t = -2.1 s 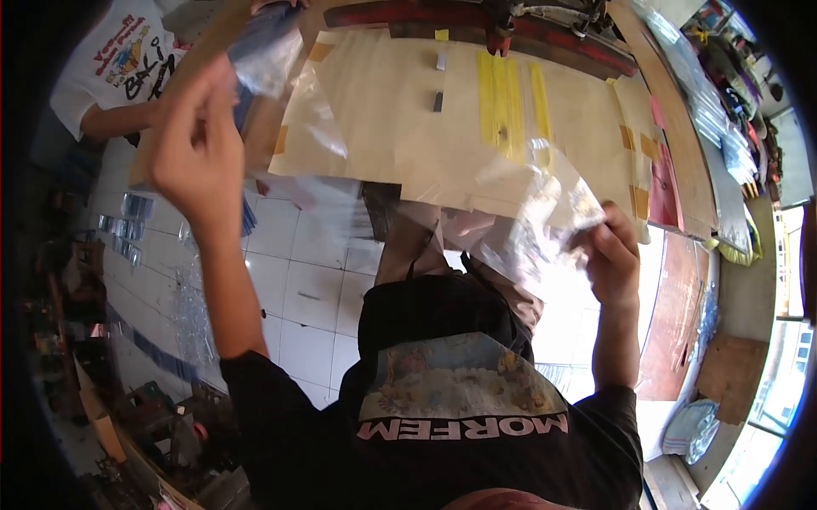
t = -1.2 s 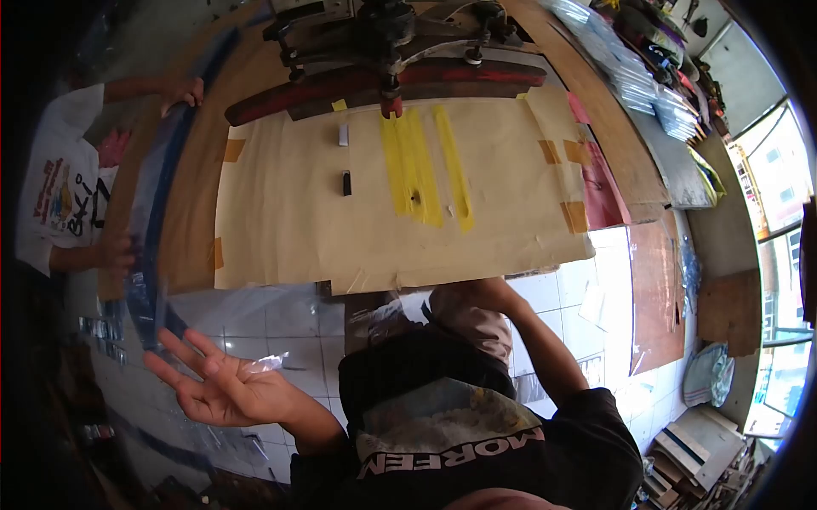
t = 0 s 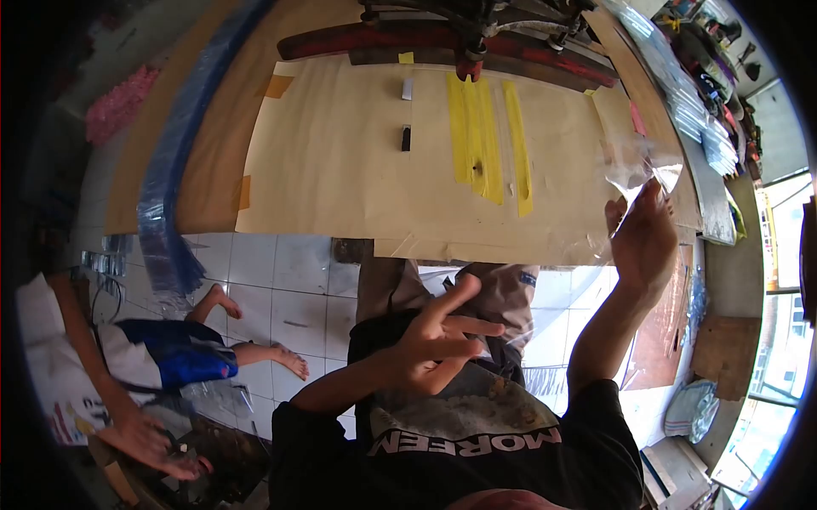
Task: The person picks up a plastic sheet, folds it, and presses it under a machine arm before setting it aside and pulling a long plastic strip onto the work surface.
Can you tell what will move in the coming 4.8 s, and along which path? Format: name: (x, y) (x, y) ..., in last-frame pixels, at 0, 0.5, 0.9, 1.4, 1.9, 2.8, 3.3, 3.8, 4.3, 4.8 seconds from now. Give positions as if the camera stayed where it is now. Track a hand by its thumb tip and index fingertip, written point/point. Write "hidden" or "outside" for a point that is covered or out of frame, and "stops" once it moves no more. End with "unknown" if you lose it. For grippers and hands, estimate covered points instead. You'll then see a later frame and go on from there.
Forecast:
clear plastic sheet: (568, 242) (571, 189) (513, 228) (498, 225) (492, 218) (493, 220) (494, 219) (493, 217) (498, 221) (502, 224)
left hand: (466, 345)/(484, 343) (489, 342)/(501, 329) (478, 367)/(489, 358) (463, 358)/(476, 331) (456, 336)/(464, 279) (452, 326)/(460, 274) (453, 324)/(460, 272) (453, 324)/(463, 275) (446, 327)/(463, 319) (450, 326)/(466, 319)
right hand: (655, 189)/(647, 171) (664, 109)/(649, 82) (510, 128)/(523, 101) (441, 233)/(464, 173) (428, 188)/(445, 135) unknown

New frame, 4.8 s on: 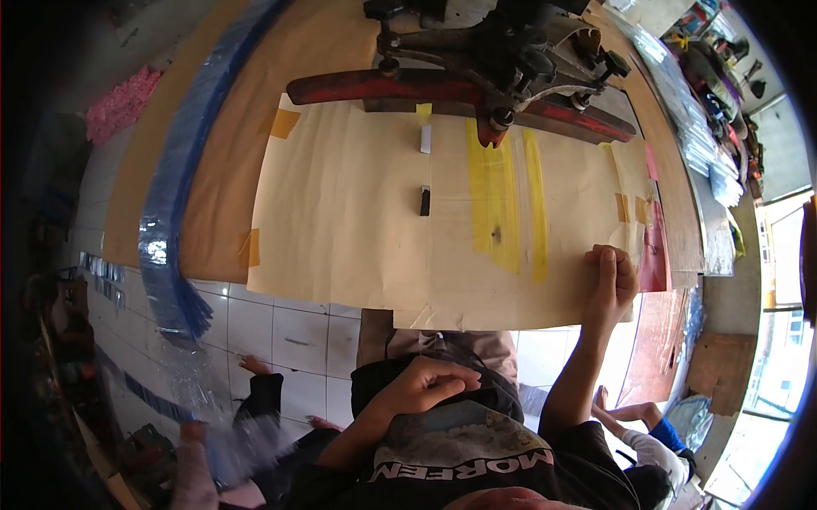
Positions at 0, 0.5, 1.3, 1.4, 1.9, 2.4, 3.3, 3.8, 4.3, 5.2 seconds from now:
clear plastic sheet: (517, 291) (516, 291) (511, 295) (510, 298) (510, 301) (505, 299) (508, 291) (531, 269) (534, 267) (522, 264)
left hand: (462, 383)/(476, 376) (459, 385)/(476, 372) (462, 379)/(479, 364) (474, 378)/(491, 370) (488, 420)/(504, 420) (475, 446)/(485, 447) (436, 368)/(409, 299) (491, 189)/(491, 185) (475, 171)/(478, 174) (453, 140)/(464, 129)
right hand: (610, 247)/(596, 248) (606, 246)/(594, 246) (468, 285)/(468, 236) (472, 279)/(470, 229) (480, 326)/(482, 278) (500, 190)/(503, 160) (521, 204)/(516, 164) (573, 124)/(540, 103) (610, 133)/(550, 153) (564, 175)/(548, 160)

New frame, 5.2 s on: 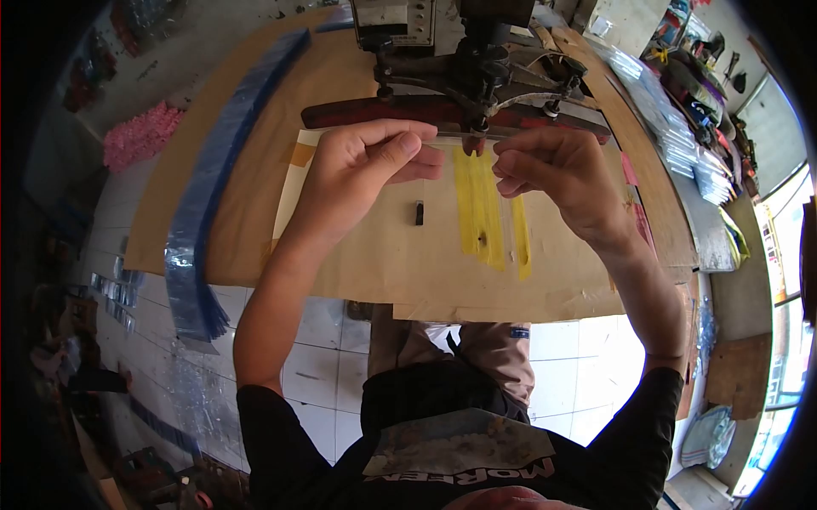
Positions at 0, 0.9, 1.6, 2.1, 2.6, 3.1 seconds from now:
clear plastic sheet: (485, 229) (491, 296) (485, 275) (483, 265) (477, 256) (488, 258)
left hand: (421, 138)/(433, 137) (472, 444)/(486, 435) (462, 379)/(481, 355) (459, 370)/(480, 334) (455, 383)/(483, 350) (424, 369)/(431, 339)
right hand: (506, 157)/(497, 152) (521, 189)/(519, 192) (445, 251)/(459, 203) unknown

